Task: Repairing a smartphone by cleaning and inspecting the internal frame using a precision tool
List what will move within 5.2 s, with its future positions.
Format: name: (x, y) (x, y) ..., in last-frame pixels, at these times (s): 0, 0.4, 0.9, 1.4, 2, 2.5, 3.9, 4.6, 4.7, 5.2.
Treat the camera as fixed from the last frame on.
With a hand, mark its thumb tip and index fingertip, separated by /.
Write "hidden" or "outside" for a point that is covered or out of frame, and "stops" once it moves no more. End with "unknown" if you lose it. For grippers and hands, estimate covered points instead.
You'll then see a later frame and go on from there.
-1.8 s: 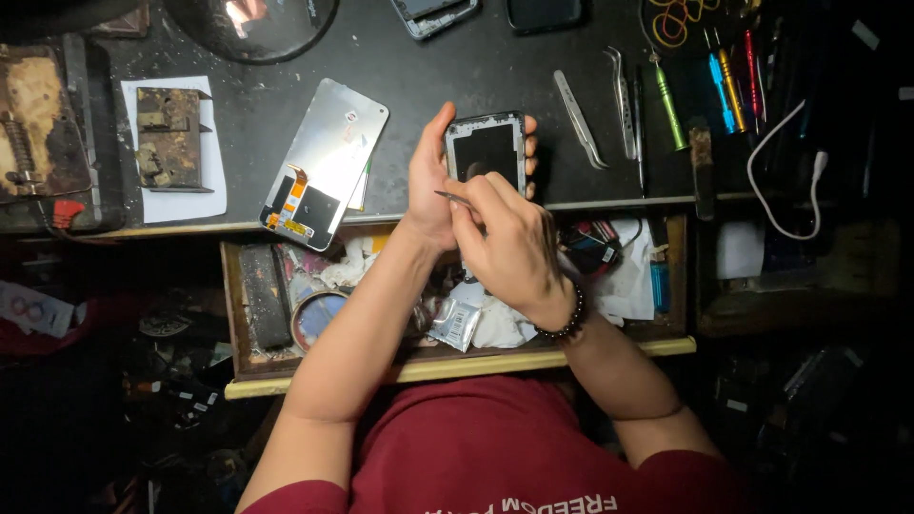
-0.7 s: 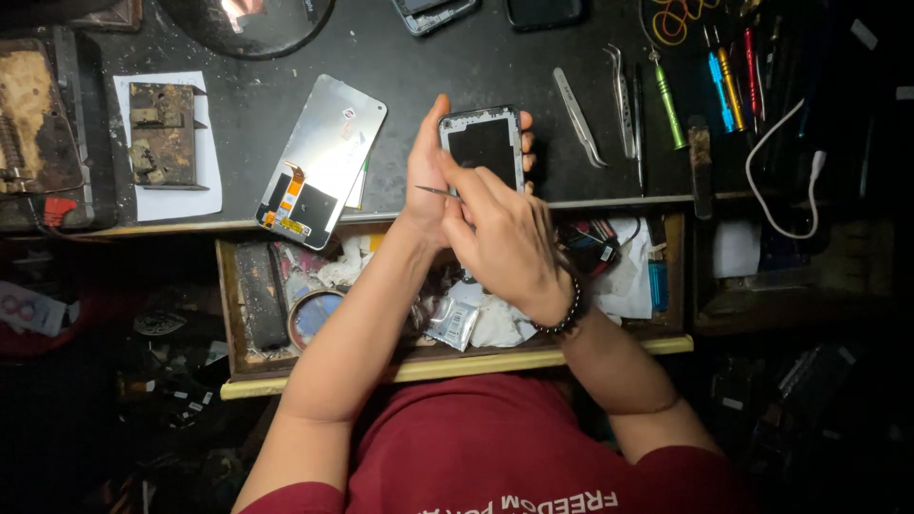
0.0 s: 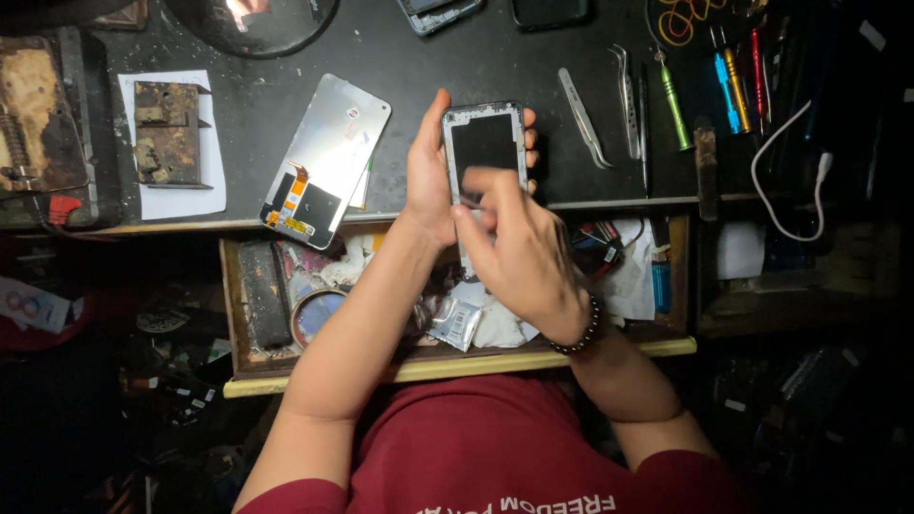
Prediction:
silver smartphone frame with black panel: (488, 188) (490, 191) (490, 192) (486, 192) (483, 186) (499, 140) (474, 135) stops
thin metal scraper blade: (478, 210) (472, 139) (470, 140) (468, 158) (541, 199) (551, 197) (470, 194) (458, 164) (453, 165) (460, 200)
left hand: (446, 92)/(531, 120) (449, 94)/(530, 120) (452, 96)/(523, 120) (446, 92)/(522, 117) (436, 87)/(524, 111) (430, 83)/(542, 118) (417, 86)/(517, 105) stops
right hand: (468, 208)/(475, 202) (484, 150)/(473, 127) (483, 149)/(467, 122) (486, 162)/(463, 140) (506, 215)/(526, 191) (525, 203)/(536, 222) (481, 203)/(462, 179) (474, 185)/(459, 154) (471, 189)/(457, 158) (477, 212)/(458, 187)

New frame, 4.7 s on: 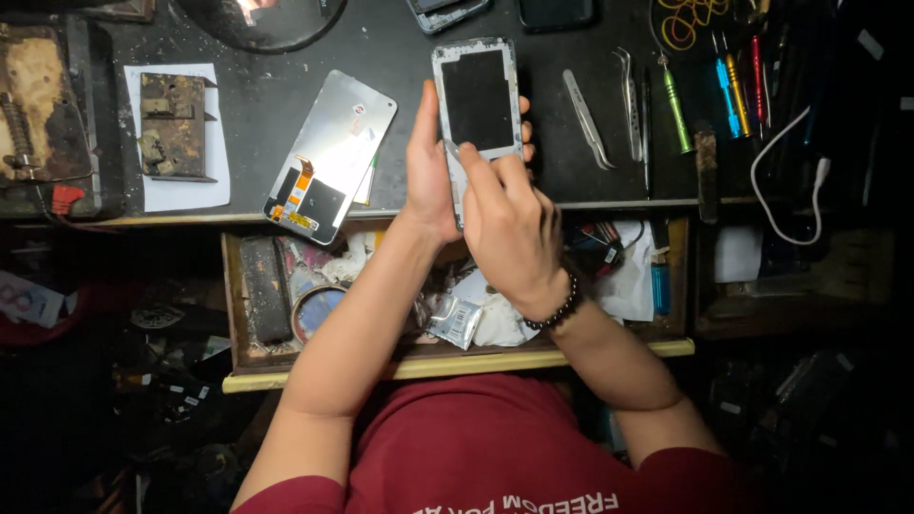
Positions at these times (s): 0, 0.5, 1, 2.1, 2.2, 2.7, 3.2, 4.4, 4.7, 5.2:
silver smartphone frame with black panel: (480, 136) (480, 137) (486, 131) (478, 122) (477, 123) (480, 120) (482, 128) (496, 130) (500, 139) (494, 128)
thin metal scraper blade: (464, 163) (469, 198) (481, 183) (469, 196) (469, 212) (470, 202) (462, 171) hidden hidden (471, 208)
right hand: (481, 187)/(468, 156) (487, 210)/(468, 185) (497, 205)/(484, 171) (468, 210)/(460, 188) (471, 221)/(461, 200) (471, 210)/(461, 186) (471, 197)/(461, 170) (485, 199)/(472, 179) (482, 171)/(473, 117) (465, 204)/(446, 177)

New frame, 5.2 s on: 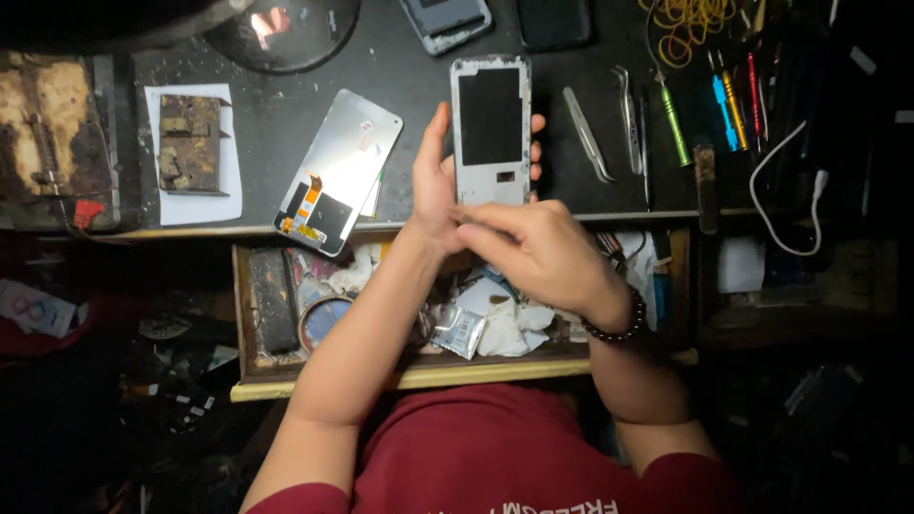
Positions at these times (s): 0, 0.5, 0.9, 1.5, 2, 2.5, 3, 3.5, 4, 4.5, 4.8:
thin metal scraper blade: (470, 224) (480, 206) (477, 206) (476, 210) (473, 221) (475, 223) (479, 227) hidden hidden hidden (498, 248)
right hand: (465, 220)/(446, 194) (495, 213)/(476, 193) (493, 212)/(470, 194) (490, 215)/(470, 195) (492, 219)/(467, 205) (491, 219)/(467, 208) (496, 223)/(473, 216) (495, 236)/(474, 226) (500, 242)/(472, 229) (495, 241)/(472, 224) (485, 239)/(472, 202)

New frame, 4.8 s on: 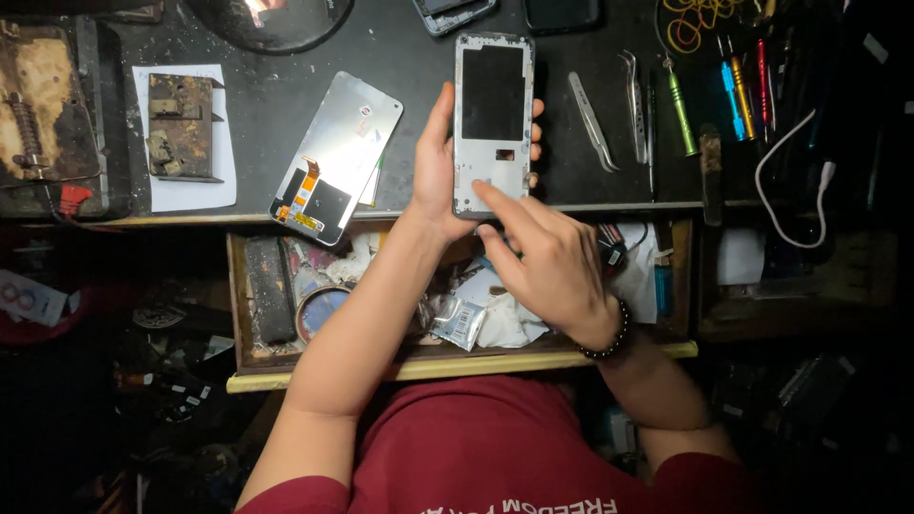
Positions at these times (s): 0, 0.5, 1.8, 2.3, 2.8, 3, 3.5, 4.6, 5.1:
silver smartphone frame with black panel: (493, 126) (491, 125) (501, 127) (503, 134) stops
thin metal scraper blade: (503, 236) (489, 239) (486, 236) (491, 240) (506, 258) (513, 263) (507, 258) (521, 258) (518, 256)
left hand: (451, 82)/(542, 107) (451, 82)/(541, 107) (461, 81)/(545, 114) (465, 85)/(546, 116) (469, 87)/(551, 123) (470, 89)/(549, 115) (471, 88)/(552, 117) (475, 88)/(555, 125) (471, 87)/(555, 126)
right hand: (489, 226)/(476, 187) (503, 223)/(479, 218) (501, 223)/(467, 221) (506, 226)/(481, 226) (500, 240)/(469, 207) (516, 231)/(476, 224) (504, 232)/(482, 226) (518, 235)/(486, 227) (507, 234)/(483, 219)

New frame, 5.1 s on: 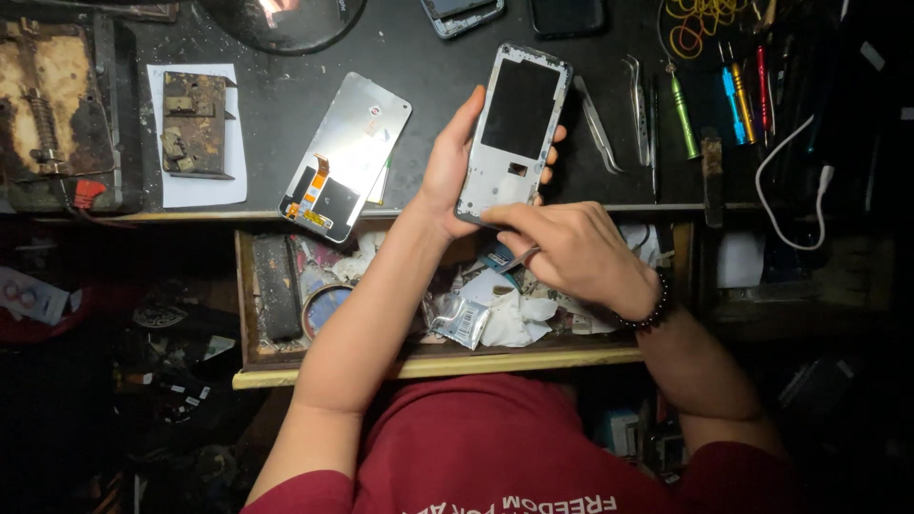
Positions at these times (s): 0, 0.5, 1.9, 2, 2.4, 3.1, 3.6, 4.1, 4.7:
thin metal scraper blade: (526, 256) (511, 251) (519, 256) (518, 255) (515, 258) (521, 240) (538, 300) (490, 308) (496, 270)
left hand: (482, 90)/(563, 130) (479, 90)/(542, 129) (482, 91)/(549, 133) (480, 92)/(547, 132) (482, 91)/(550, 130) (483, 93)/(547, 130) (476, 90)/(545, 126) (474, 90)/(546, 126) (467, 91)/(537, 118)
right hand: (515, 234)/(492, 219) (524, 230)/(471, 215) (515, 231)/(483, 221) (517, 231)/(497, 227) (508, 230)/(499, 227) (485, 230)/(494, 233) (497, 296)/(501, 290) (469, 293)/(504, 298) (472, 247)/(470, 203)

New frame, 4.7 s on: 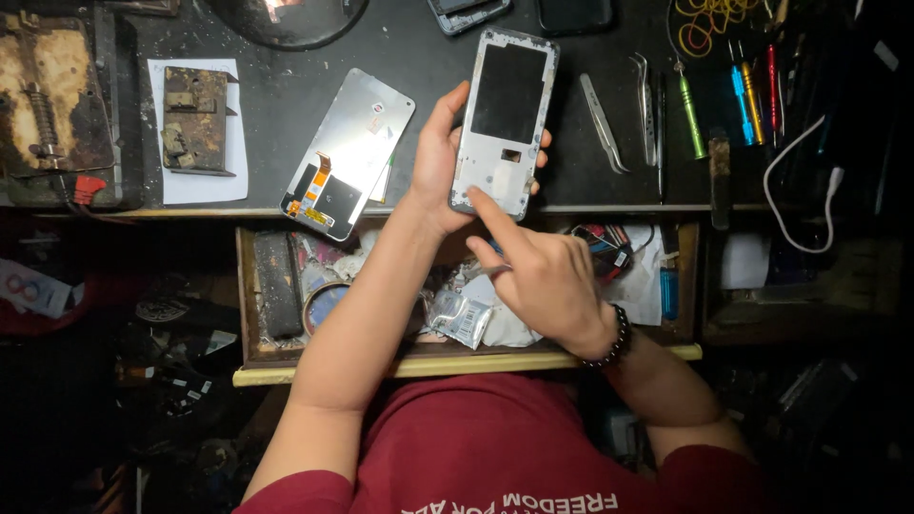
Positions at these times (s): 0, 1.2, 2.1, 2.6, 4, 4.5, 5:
silver smartphone frame with black panel: (504, 126) (499, 119) (489, 114) (486, 114) (523, 223) (511, 166) (513, 167)
thin metal scraper blade: (498, 270) hidden hidden (479, 239) (558, 120) (482, 171) (484, 178)
left hand: (471, 87)/(542, 115) (458, 84)/(532, 110) (447, 83)/(524, 110) (445, 85)/(523, 104) (499, 96)/(596, 181) (452, 109)/(524, 102) (448, 115)/(517, 104)
right hand: (474, 246)/(473, 202) (522, 217)/(487, 206) (490, 223)/(470, 204) (473, 240)/(461, 185) (536, 141)/(556, 155) (484, 151)/(484, 113) (477, 170)/(470, 129)

